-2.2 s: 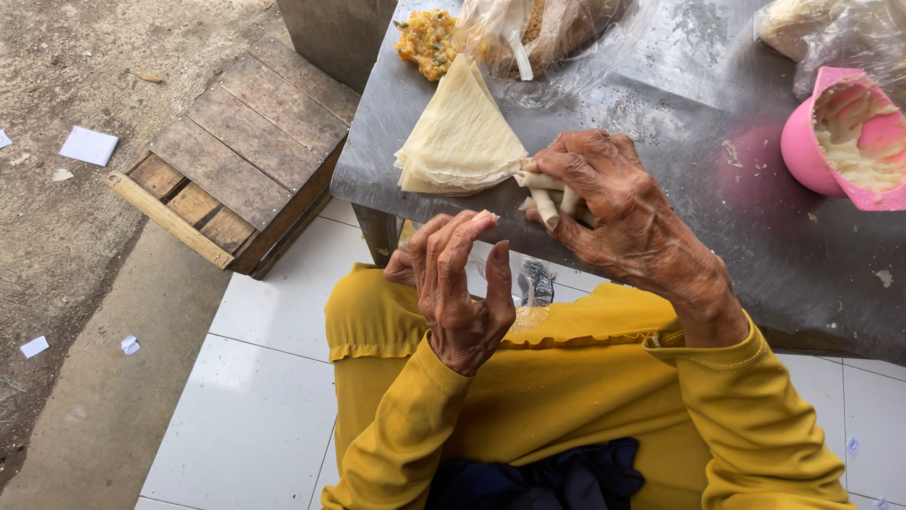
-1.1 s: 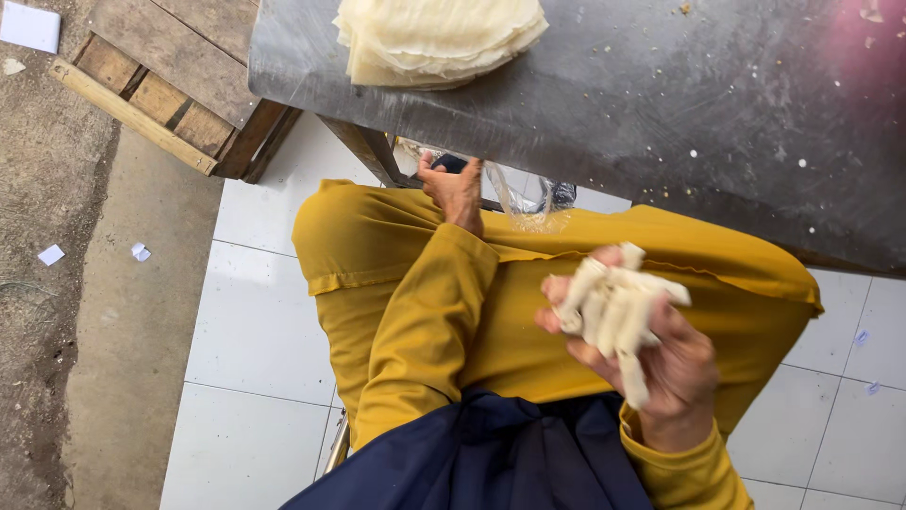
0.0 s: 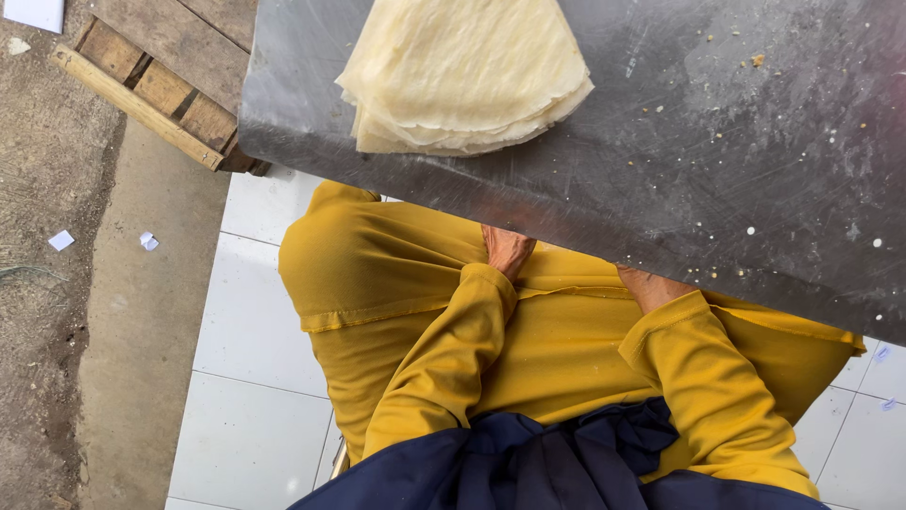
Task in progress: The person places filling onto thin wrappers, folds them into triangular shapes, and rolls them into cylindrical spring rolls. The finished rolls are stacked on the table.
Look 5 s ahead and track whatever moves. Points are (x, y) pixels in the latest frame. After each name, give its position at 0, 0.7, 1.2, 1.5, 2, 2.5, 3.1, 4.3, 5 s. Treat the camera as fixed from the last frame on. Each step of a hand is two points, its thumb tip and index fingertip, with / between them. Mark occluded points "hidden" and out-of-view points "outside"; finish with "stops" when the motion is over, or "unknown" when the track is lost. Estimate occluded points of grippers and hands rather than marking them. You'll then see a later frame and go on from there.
small stack of triangular wrappers: hidden hidden hidden hidden hidden (378, 152) outside (722, 399) (726, 407)
left hand: (540, 209)/(519, 199) (455, 216)/(450, 206) (463, 236)/(467, 238) (435, 250)/(436, 246) (401, 302)/(343, 311) (400, 279)/(286, 293) (454, 259)/(387, 199) (630, 418)/(690, 376) (667, 413)/(695, 358)
right hand: (603, 180)/(592, 176) (557, 180)/(557, 177) (524, 183)/(529, 179) (515, 198)/(520, 191) (416, 332)/(407, 289) (456, 210)/(441, 154) outside (745, 456)/(773, 457) (783, 474)/(829, 471)

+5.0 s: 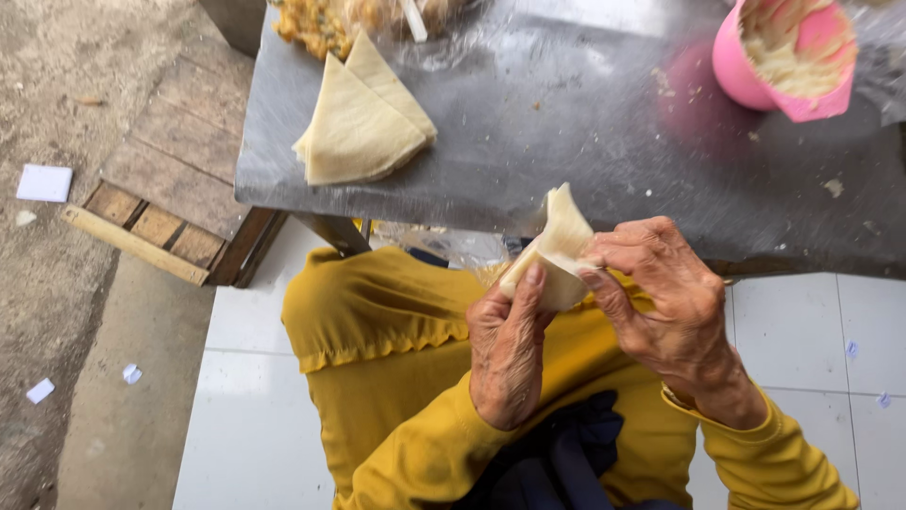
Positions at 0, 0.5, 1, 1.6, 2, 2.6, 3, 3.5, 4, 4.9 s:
small stack of triangular wrappers: (555, 252) (520, 244) (524, 244) (517, 231) (518, 248) (525, 249) (530, 252) (533, 246) (530, 249) (522, 255)
single thin triangular wrapper: hidden outside outside (547, 57) stops
single thin triangular wrapper: hidden hidden hidden hidden hidden hidden hidden hidden (533, 278) (582, 237)
left hand: (532, 273)/(551, 251) (490, 259)/(511, 244) (492, 262)/(517, 246) (435, 265)/(513, 230) (490, 287)/(520, 245) (492, 285)/(525, 246) (516, 293)/(529, 258) (528, 299)/(529, 252) (510, 291)/(538, 263) (494, 284)/(514, 262)
right hand: (578, 265)/(594, 251) outside (603, 19)/(614, 11) (534, 282)/(536, 245) (528, 291)/(530, 268) (544, 280)/(551, 269) (553, 269)/(562, 256) (519, 310)/(533, 277) (551, 285)/(554, 276) (606, 261)/(603, 245)

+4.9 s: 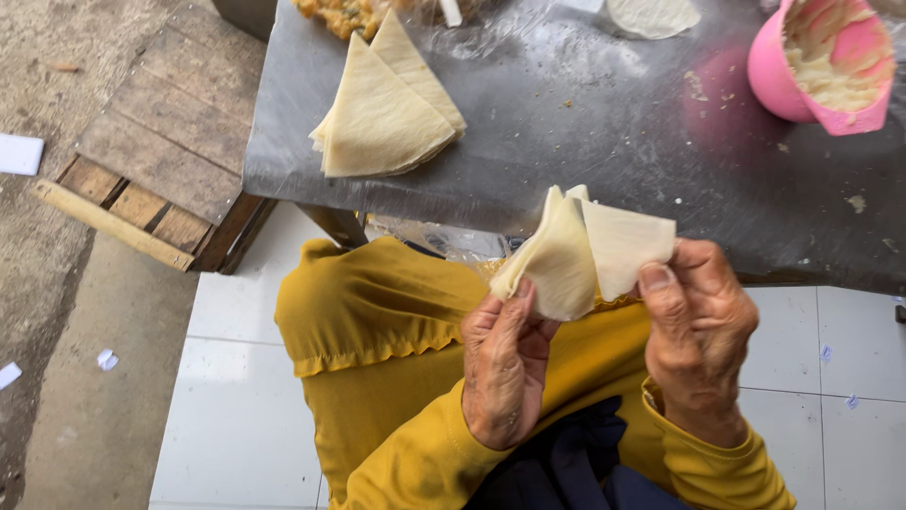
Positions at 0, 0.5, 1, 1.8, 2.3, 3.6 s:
small stack of triangular wrappers: (553, 258) (549, 254) (548, 251) (551, 250) (549, 247) (536, 252)
single thin triangular wrapper: (626, 244) outside outside outside (632, 11) (643, 24)
left hand: (523, 287)/(543, 265) (504, 274)/(529, 256) (508, 272)/(531, 252) (509, 276)/(531, 256) (509, 272)/(529, 251) (487, 283)/(517, 254)
right hand: (648, 269)/(643, 252) outside (668, 33)/(678, 34) outside outside (613, 175)/(619, 137)

